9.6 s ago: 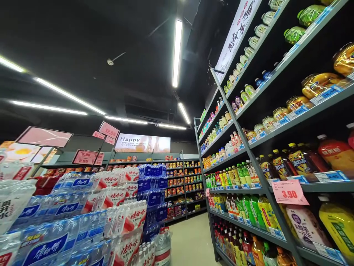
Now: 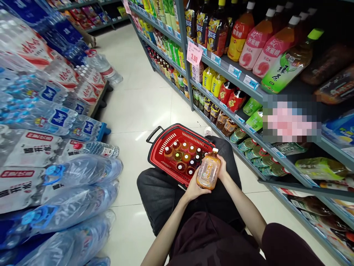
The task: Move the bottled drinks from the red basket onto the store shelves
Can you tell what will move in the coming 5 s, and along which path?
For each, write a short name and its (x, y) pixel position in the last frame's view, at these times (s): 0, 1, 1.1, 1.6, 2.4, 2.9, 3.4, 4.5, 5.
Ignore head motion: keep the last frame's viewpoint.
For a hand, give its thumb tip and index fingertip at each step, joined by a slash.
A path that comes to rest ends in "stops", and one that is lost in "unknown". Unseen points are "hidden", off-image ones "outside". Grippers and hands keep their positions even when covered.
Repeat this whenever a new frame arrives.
left hand: (211, 192)/(201, 166) (195, 172)/(197, 167) (196, 172)/(197, 167) (206, 180)/(197, 167) (206, 180)/(195, 165) (195, 172)/(196, 168) (195, 169)/(198, 168) unknown

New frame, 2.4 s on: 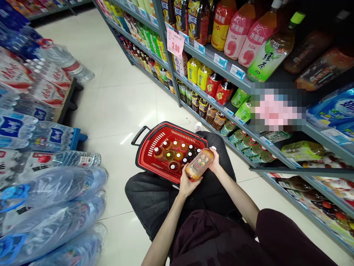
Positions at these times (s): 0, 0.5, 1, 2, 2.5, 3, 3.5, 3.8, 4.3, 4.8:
left hand: (201, 178)/(188, 163) (189, 171)/(190, 167) (189, 168)/(191, 166) unknown
right hand: (210, 148)/(205, 149) (208, 149)/(203, 150) (207, 150)/(203, 150) (207, 150)/(203, 150) (206, 150)/(203, 149) (202, 149)/(199, 152) (204, 151)/(200, 152) (205, 150)/(200, 151) (206, 154)/(202, 155) (208, 149)/(206, 151)

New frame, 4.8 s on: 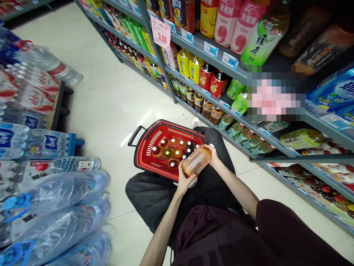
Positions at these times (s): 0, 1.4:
left hand: (195, 173)/(185, 160) (183, 165)/(192, 165)

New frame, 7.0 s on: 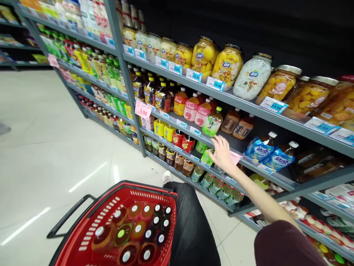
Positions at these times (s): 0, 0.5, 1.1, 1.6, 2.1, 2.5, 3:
amber tea bottle with white cap: (129, 253) (129, 253) (129, 253) (129, 253) (130, 261) (131, 260) (131, 265)
right hand: (209, 150)/(210, 140) (186, 201)/(184, 196) (169, 222)/(168, 219) (162, 230)/(163, 226) outside/(127, 265) outside/(131, 262) outside

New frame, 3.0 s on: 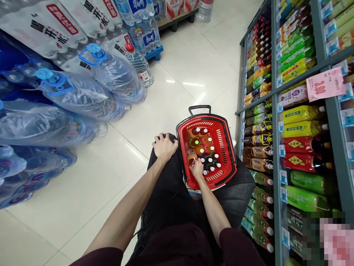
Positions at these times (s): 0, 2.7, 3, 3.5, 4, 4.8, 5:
amber tea bottle with white cap: (192, 157) (207, 182) (207, 188) (208, 184) stops
left hand: (174, 140)/(169, 136) (221, 187)/(220, 176) (200, 209)/(207, 186) (201, 203)/(208, 182) (200, 201)/(206, 181) stops
right hand: (191, 166)/(192, 164) (223, 176)/(221, 169) (211, 185)/(208, 177) (213, 183)/(210, 176) stops

